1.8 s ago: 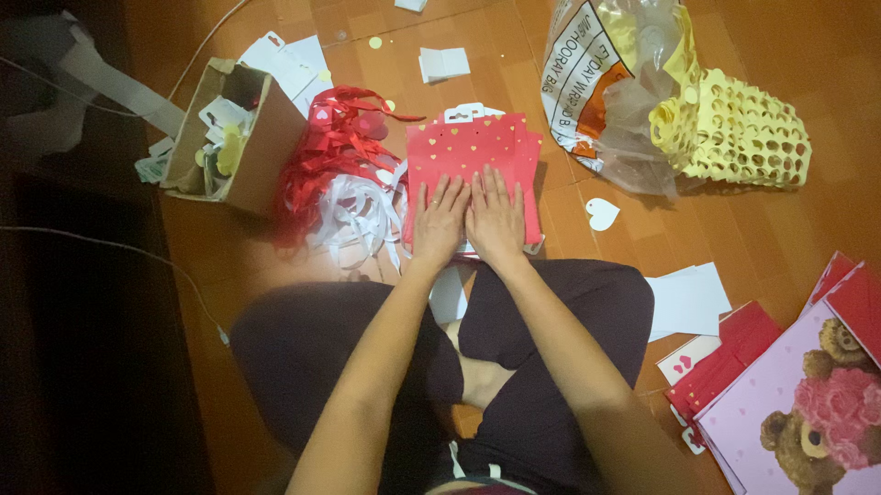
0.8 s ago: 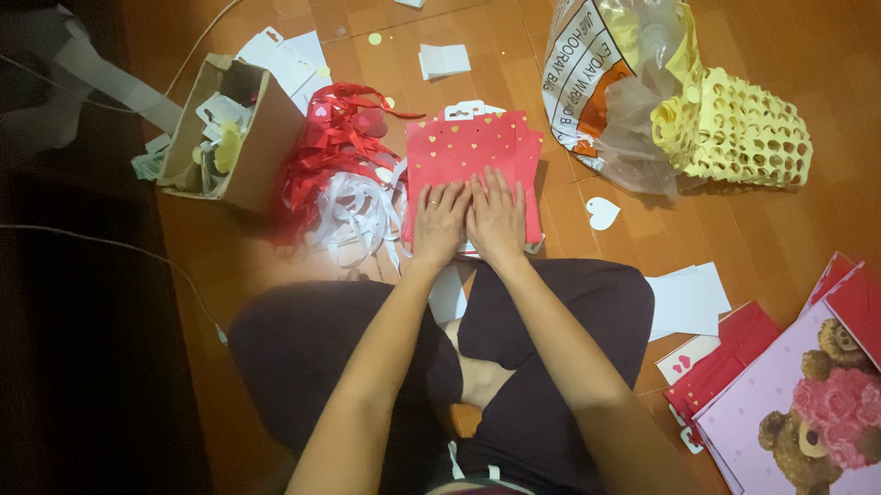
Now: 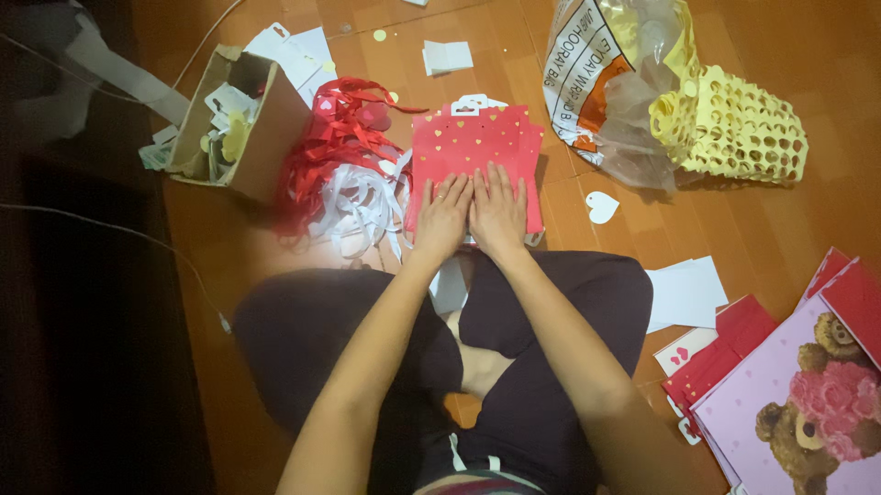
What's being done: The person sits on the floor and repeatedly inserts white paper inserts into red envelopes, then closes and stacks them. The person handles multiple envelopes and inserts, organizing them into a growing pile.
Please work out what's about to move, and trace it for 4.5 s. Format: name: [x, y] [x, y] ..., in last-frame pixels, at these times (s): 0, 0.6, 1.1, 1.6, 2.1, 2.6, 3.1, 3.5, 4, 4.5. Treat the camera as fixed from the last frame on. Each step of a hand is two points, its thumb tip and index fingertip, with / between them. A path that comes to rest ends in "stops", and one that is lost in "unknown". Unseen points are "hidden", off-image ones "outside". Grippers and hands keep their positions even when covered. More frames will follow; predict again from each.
red Valentine gift bag with gold hearts: [469, 173] [469, 182] [465, 193] [464, 210] [463, 181] [483, 167] [496, 209] [497, 211] [491, 175] [496, 179]
left hand: [464, 208]/[471, 177] [432, 197]/[442, 170] [461, 209]/[394, 196] [429, 197]/[387, 170] [399, 192]/[362, 156] [531, 259]/[500, 187] [512, 271]/[522, 238] [514, 274]/[533, 240] [473, 185]/[492, 164] [487, 188]/[502, 172]
right hand: [472, 203]/[480, 172] [484, 191]/[490, 179] [473, 205]/[462, 197] [507, 214]/[513, 188] [545, 187]/[553, 190] [538, 217]/[535, 195] [494, 243]/[489, 222] [482, 207]/[484, 176] [573, 214]/[575, 196] [667, 334]/[648, 268]

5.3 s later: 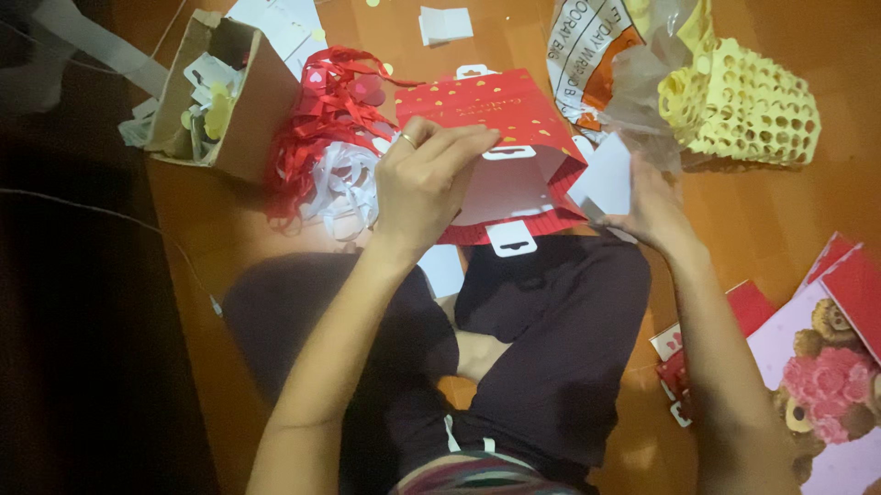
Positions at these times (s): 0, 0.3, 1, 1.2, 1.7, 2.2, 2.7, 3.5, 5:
red Valentine gift bag with gold hearts: [489, 158] [493, 166] [516, 145] [502, 146] [498, 156] [503, 164] [495, 126] [502, 125] [488, 127]
pile of white paper inserts: [597, 179] [610, 199] stops
white card insert with grey back: [608, 176] [754, 200] hidden hidden hidden hidden hidden hidden hidden
clear printed plastic bag: [622, 74] [622, 74] [622, 74] [622, 74] [622, 74] [622, 74] [622, 74] [622, 74] [625, 33]
left hand: [479, 152]/[491, 133] [496, 142]/[509, 124] [502, 151]/[531, 132] [503, 134]/[518, 122] [503, 125]/[514, 115] [495, 127]/[511, 117] [432, 59]/[435, 21] [436, 140]/[423, 108] [452, 157]/[421, 123]
right hand: [598, 226]/[637, 150] [664, 237]/[752, 143] [506, 150]/[513, 112] [495, 147]/[501, 111] [473, 146]/[481, 118] [454, 157]/[464, 141] [563, 185]/[599, 62] [532, 138]/[533, 131] [584, 118]/[642, 92]

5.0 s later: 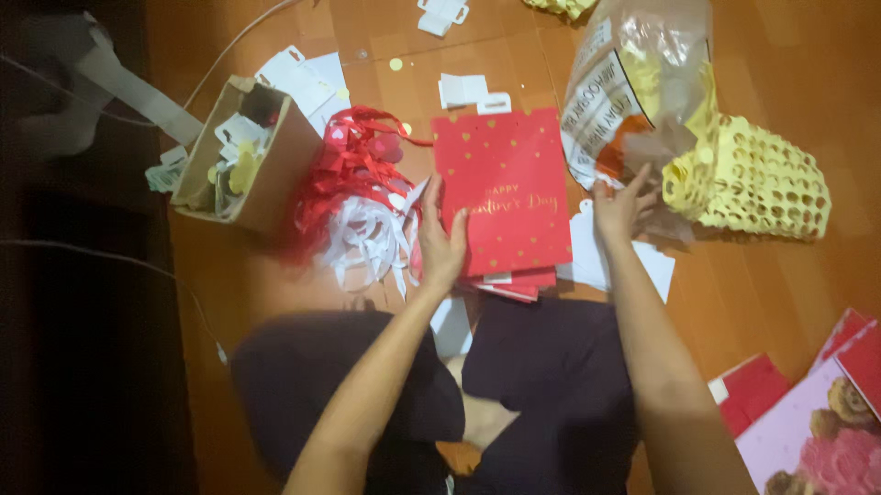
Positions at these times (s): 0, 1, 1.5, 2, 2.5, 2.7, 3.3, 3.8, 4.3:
red Valentine gift bag with gold hearts: [502, 193] [509, 189] [648, 179] [631, 186] stops
red Valentine gift bag with gold hearts: hidden hidden [489, 219] [486, 215] [482, 218] [494, 218] [473, 228] [469, 222] [473, 220]
stack of flat red gift bags: [496, 275] [496, 275] [496, 275] [496, 275] [481, 254] [489, 246] [482, 237] [471, 230] [472, 231]
clear printed plastic bag: [637, 110] [536, 65] stops
left hand: [464, 213]/[436, 179] [479, 219]/[437, 180] [495, 296]/[495, 231] [485, 293]/[494, 229] [481, 303]/[498, 232] [482, 243]/[441, 187] [476, 198]/[451, 188] [561, 173]/[576, 143] [446, 231]/[395, 216]
right hand: [594, 177]/[652, 156] [565, 185]/[580, 158] [693, 200]/[707, 186] [610, 185]/[619, 170] [497, 185]/[524, 144] [511, 175]/[572, 143] [507, 226]/[490, 228] [473, 251]/[459, 247] [486, 269]/[490, 249]

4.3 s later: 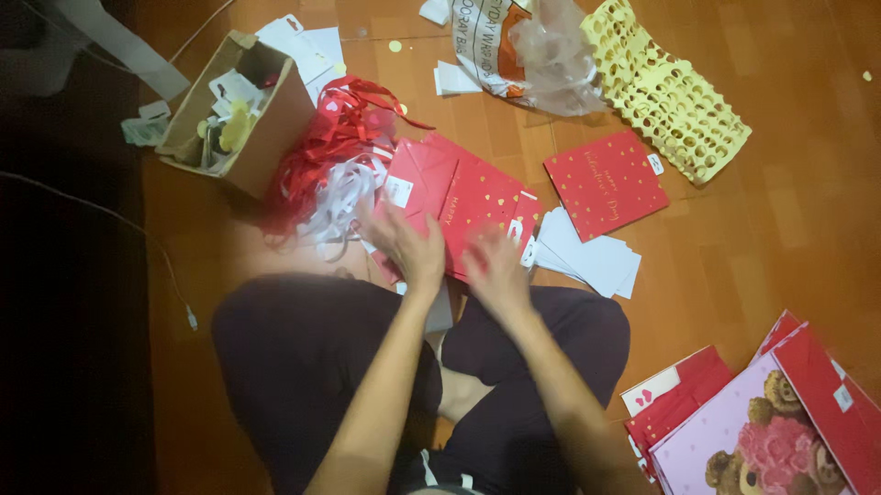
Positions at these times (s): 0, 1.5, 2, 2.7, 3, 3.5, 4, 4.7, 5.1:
red Valentine gift bag with gold hearts: [457, 206] [456, 201] [455, 200] [457, 196] [458, 197] [456, 184] [491, 224] [489, 213] [521, 234]
stack of flat red gift bags: [460, 210] [467, 233] stops
left hand: [431, 216]/[381, 195] [464, 265]/[467, 233] [468, 272]/[463, 250] [470, 275]/[470, 249] [468, 273]/[463, 249] [463, 247]/[469, 235] [506, 302]/[519, 285] [491, 239]/[500, 217] [487, 221]/[496, 195]
right hand: [466, 255]/[472, 236] [483, 241]/[522, 209] [504, 223]/[511, 210] [513, 222]/[518, 208] [518, 220]/[519, 208] [473, 256]/[471, 252] [468, 249]/[468, 238] [466, 225]/[467, 214] [516, 269]/[503, 259]

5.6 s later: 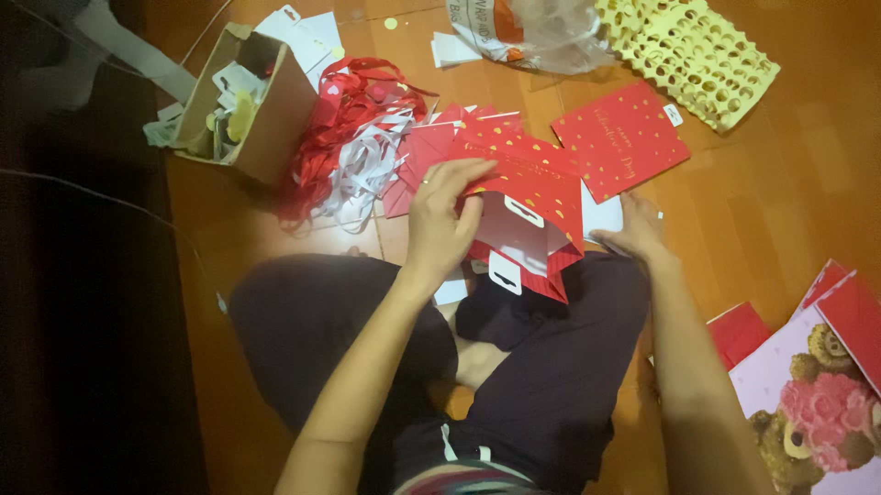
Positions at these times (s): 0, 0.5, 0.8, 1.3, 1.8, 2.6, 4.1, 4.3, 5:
red Valentine gift bag with gold hearts: [516, 209] [496, 213] [498, 202] [510, 191] [516, 166] [523, 194] [490, 196] [502, 168] [495, 180]
white card insert with grey back: hidden hidden [605, 219] [618, 219] [738, 124] hidden hidden [489, 174] hidden
left hand: [470, 195]/[488, 163] [448, 173]/[461, 142] [471, 172]/[431, 114] [463, 170]/[462, 142] [456, 191]/[462, 126] [454, 250]/[471, 169] [425, 211]/[420, 146] [452, 199]/[418, 117] [445, 210]/[429, 145]
right hand: [592, 232]/[613, 187] [601, 252]/[621, 204] [610, 252]/[625, 199] [633, 249]/[656, 203] [637, 214]/[677, 131] [504, 194]/[498, 170] [457, 215]/[453, 191] [538, 201]/[564, 100] [512, 199]/[523, 162]

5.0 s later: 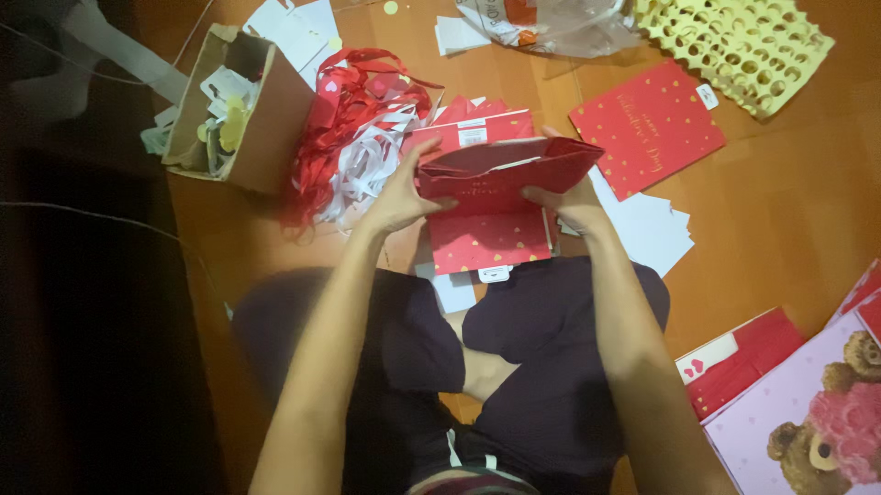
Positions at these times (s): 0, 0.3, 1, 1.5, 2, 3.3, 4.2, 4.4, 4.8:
red Valentine gift bag with gold hearts: [507, 175] [510, 176] [511, 171] [507, 182] [530, 178] [522, 191] [504, 183] [504, 191] [502, 194]
left hand: [453, 209]/[435, 140] [455, 209]/[440, 149] [463, 217]/[427, 123] [463, 220]/[420, 125] [449, 210]/[448, 142] [464, 212]/[446, 151] [456, 203]/[443, 149] [457, 206]/[446, 156] [457, 211]/[449, 159]
right hand: [525, 193]/[538, 152] [522, 195]/[554, 136] [538, 207]/[540, 178] [513, 233]/[549, 180] [568, 213]/[557, 190] [577, 253]/[567, 183] [527, 207]/[538, 171] [528, 202]/[542, 165] [540, 186]/[535, 169]

